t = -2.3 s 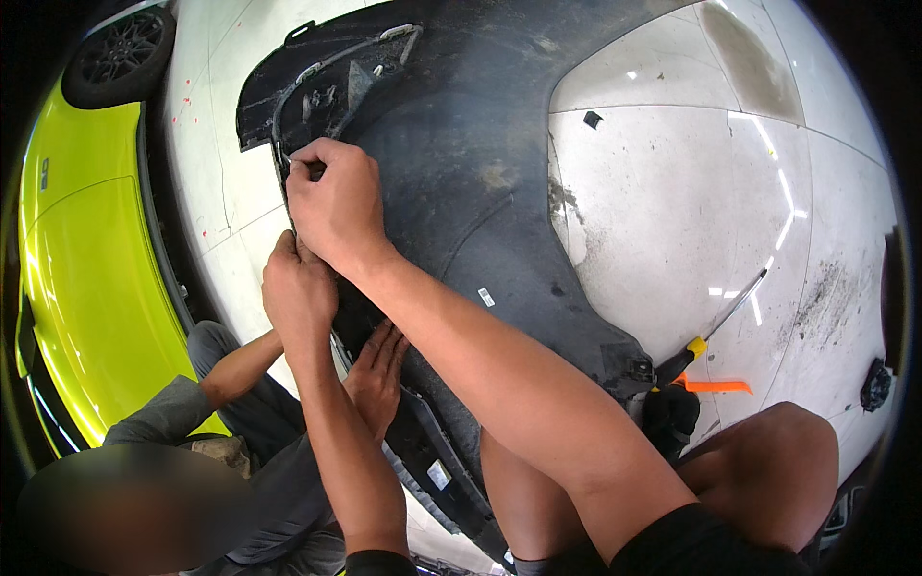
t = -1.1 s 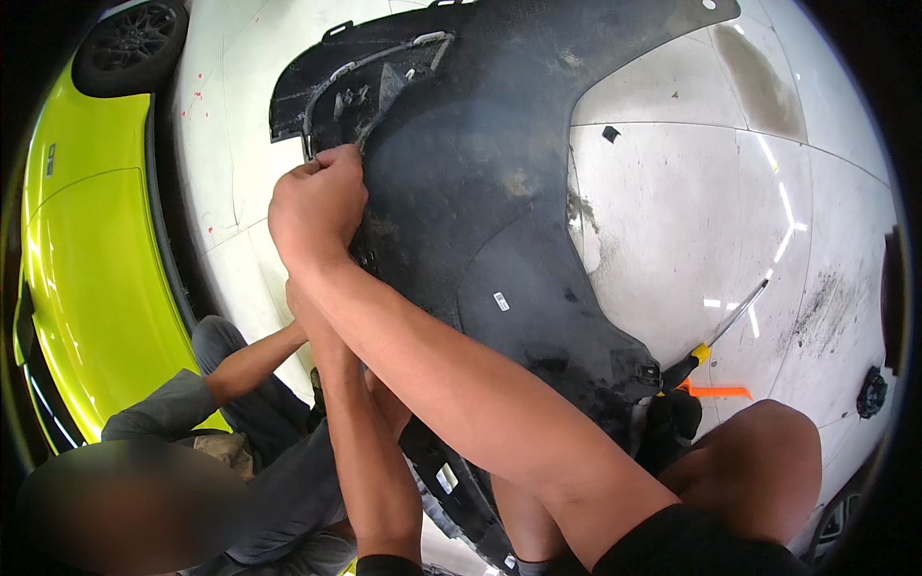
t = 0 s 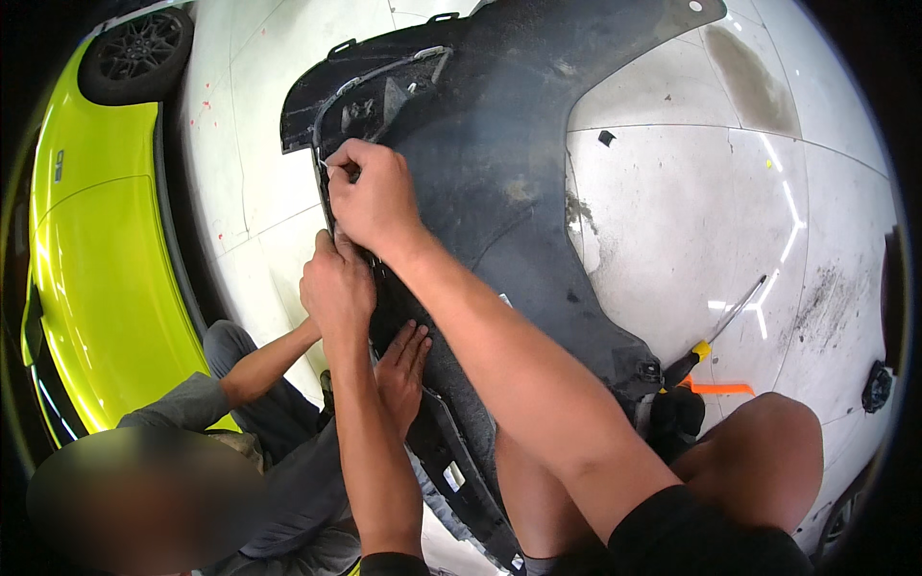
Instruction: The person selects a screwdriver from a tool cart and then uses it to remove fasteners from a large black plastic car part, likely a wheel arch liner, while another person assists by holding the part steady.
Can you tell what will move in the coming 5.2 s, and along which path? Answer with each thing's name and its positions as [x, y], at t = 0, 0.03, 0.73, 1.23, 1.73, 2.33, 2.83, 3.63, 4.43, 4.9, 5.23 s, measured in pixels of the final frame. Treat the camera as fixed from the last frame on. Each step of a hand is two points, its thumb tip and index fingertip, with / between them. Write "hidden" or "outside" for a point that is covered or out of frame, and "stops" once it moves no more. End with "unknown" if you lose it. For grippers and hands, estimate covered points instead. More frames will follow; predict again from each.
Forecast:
short yellow-black flathead screwdriver: [343, 170] [344, 167] [347, 161] [349, 157] [351, 153] [347, 201] [336, 212] [385, 36] [400, 67] [390, 72] [378, 57]
left hand: [349, 233]/[343, 252] [344, 230]/[341, 251] [365, 264]/[353, 277] [345, 231]/[341, 258] [346, 229]/[342, 250] [324, 245]/[321, 233] [331, 206]/[338, 209] [341, 151]/[345, 188] [338, 151]/[349, 190] [345, 165]/[354, 192] [367, 173]/[365, 184]
right hand: [339, 164]/[333, 164] [340, 162]/[333, 163] [322, 177]/[324, 175] [321, 145]/[346, 154] [326, 145]/[345, 167] [330, 226]/[351, 224] [322, 219]/[341, 226] [374, 56]/[376, 31] [384, 78]/[386, 65] [375, 75]/[375, 68] [376, 56]/[376, 51]

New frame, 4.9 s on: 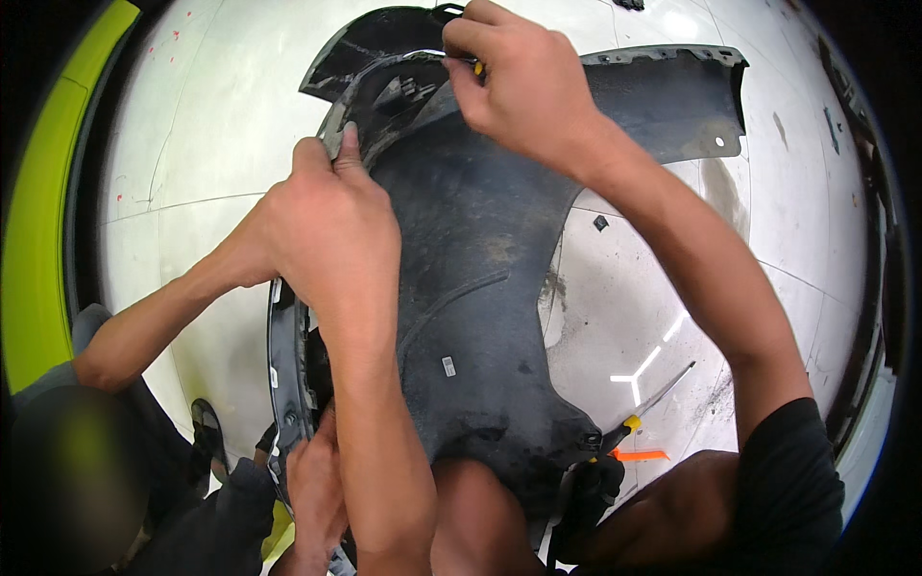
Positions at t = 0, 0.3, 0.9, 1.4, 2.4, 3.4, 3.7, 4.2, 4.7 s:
large black plastic bumper: [454, 274] [450, 271] [451, 273] [452, 278] [445, 279] [441, 282] [441, 279] [436, 281] [453, 269]
short yellow-black flathead screwdriver: [467, 63] [455, 41] [452, 34] [448, 27] [433, 43] outside [405, 16] [412, 17] [625, 330]
left hand: [333, 145]/[320, 186] [346, 169]/[332, 181] [348, 132]/[334, 167] [353, 119]/[342, 161] [347, 130]/[340, 167] [327, 216]/[331, 189] [346, 167]/[342, 175] [324, 176]/[327, 171] [350, 155]/[331, 172]
right hand: [450, 56]/[452, 49] [457, 38]/[457, 34] [456, 40]/[453, 35] [454, 37]/[451, 31] [442, 41]/[442, 33] [398, 17]/outside [417, 74]/[414, 34] [405, 68]/[400, 39] [626, 358]/[626, 344]

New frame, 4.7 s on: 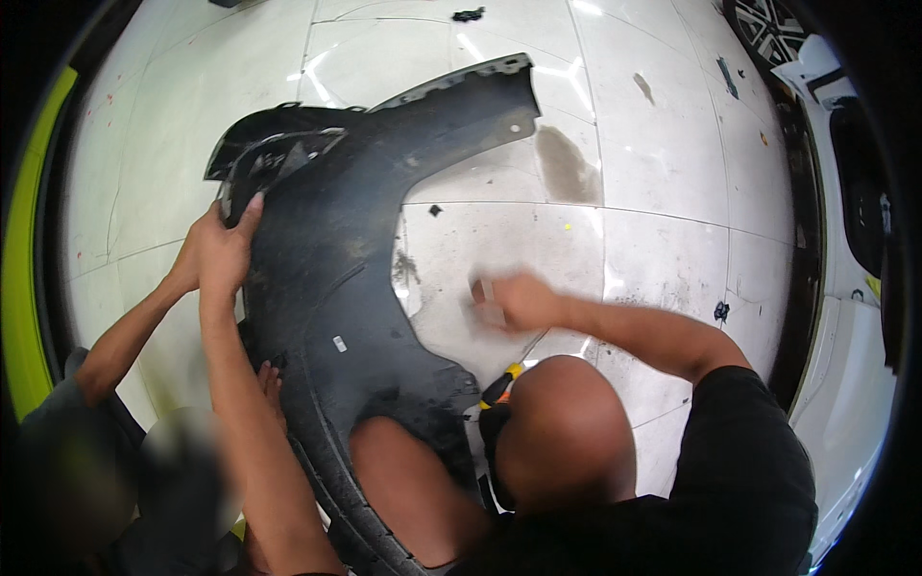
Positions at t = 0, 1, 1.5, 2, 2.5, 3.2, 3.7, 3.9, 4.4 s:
large black plastic bumper: [324, 266] [298, 265] [313, 245] [293, 233] [283, 244] [315, 237] stops
short yellow-black flathead screwdriver: [480, 292] hidden hidden [322, 177] [280, 169] [377, 149] [371, 138] stops
long yellow-black screwdriver: [519, 364] [594, 214] [604, 202] stops
left hand: [246, 203]/[239, 214] [226, 221]/[223, 243] [244, 231]/[242, 252] [239, 216]/[238, 239] [237, 219]/[240, 246] [220, 211]/[225, 235] [228, 218]/[223, 233] [236, 222]/[231, 234] [232, 226]/[228, 226]
right hand: [485, 315]/[483, 304] [611, 262]/[615, 234] [644, 241]/[644, 225] [317, 161]/[325, 191] [281, 159]/[280, 194] [360, 150]/[365, 151] [356, 138]/[359, 138] [358, 134]/[361, 137] [356, 138]/[358, 144]

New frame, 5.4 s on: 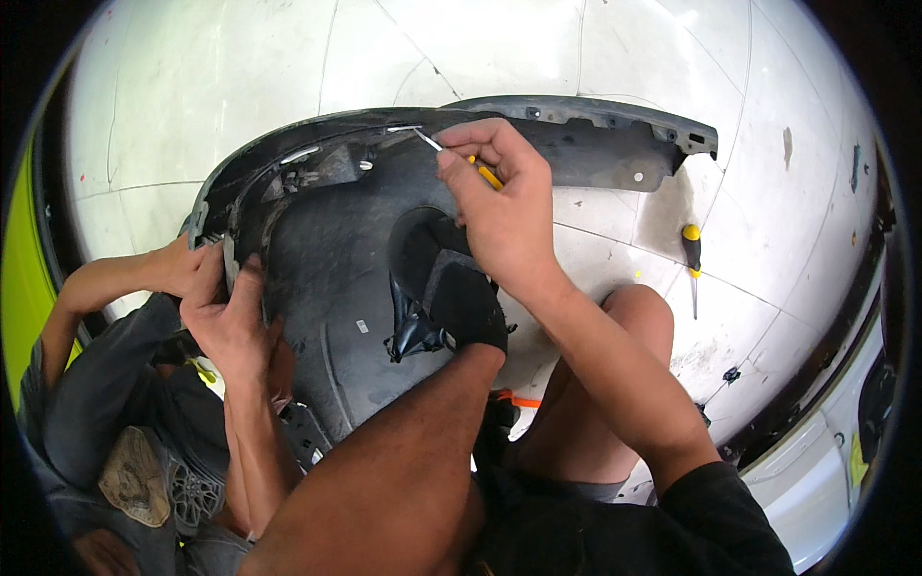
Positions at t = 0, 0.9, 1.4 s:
short yellow-black flathead screwdriver: [464, 160] [463, 140] [464, 138]
right hand: [443, 159]/[442, 144] [452, 135]/[448, 139] [446, 138]/[449, 140]

